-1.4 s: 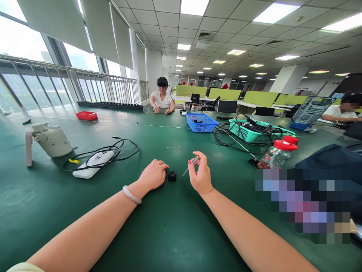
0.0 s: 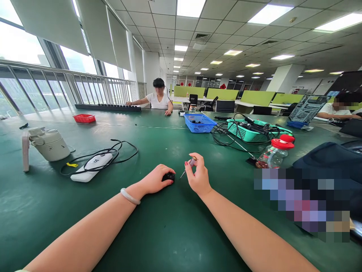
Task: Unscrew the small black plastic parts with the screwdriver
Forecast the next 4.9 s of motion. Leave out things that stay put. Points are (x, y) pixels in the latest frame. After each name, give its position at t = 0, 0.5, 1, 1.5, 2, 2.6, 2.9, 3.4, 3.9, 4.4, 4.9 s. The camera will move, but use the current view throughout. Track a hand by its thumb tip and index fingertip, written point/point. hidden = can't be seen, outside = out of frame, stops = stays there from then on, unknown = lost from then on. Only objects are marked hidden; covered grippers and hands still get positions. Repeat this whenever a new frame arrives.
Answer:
right hand: (187, 163)/(189, 156) (187, 163)/(189, 156) (184, 164)/(185, 157) (184, 164)/(185, 157) (185, 165)/(189, 158) (187, 159)/(192, 154) (190, 156)/(195, 155) (190, 158)/(196, 160) (190, 156)/(196, 155) (185, 159)/(191, 160) (193, 157)/(198, 155)

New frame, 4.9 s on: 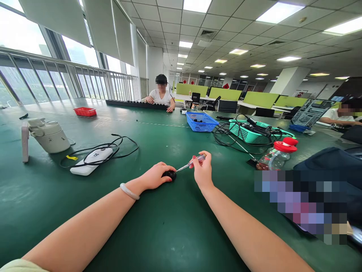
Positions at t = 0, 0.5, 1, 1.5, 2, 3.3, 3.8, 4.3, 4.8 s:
right hand: (194, 155)/(199, 154) (189, 162)/(191, 157) (189, 163)/(191, 157) (189, 159)/(192, 154) (189, 162)/(193, 156) (192, 155)/(198, 155) (192, 156)/(198, 157) (192, 158)/(198, 160) (191, 159)/(197, 161)

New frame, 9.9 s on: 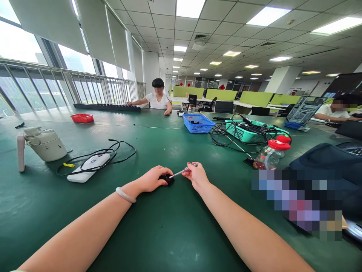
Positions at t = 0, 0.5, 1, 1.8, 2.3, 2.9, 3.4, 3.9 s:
small screwdriver with clear handle: (184, 170) (181, 170) (188, 166) (189, 168) (192, 167) (189, 169) stops
small black plastic part: (167, 179) (167, 179) (167, 180) (167, 182) (167, 181) (74, 198) (71, 194) hidden
left hand: (166, 183)/(173, 176) (168, 183)/(172, 176) (168, 183)/(173, 175) (167, 175)/(173, 169) (171, 184)/(174, 180) (81, 198)/(78, 183) (63, 198)/(68, 190) unknown
right hand: (188, 162)/(192, 163) (184, 159)/(190, 162) (192, 156)/(197, 156) (192, 156)/(197, 156) (196, 156)/(200, 155) (193, 159)/(196, 157) stops

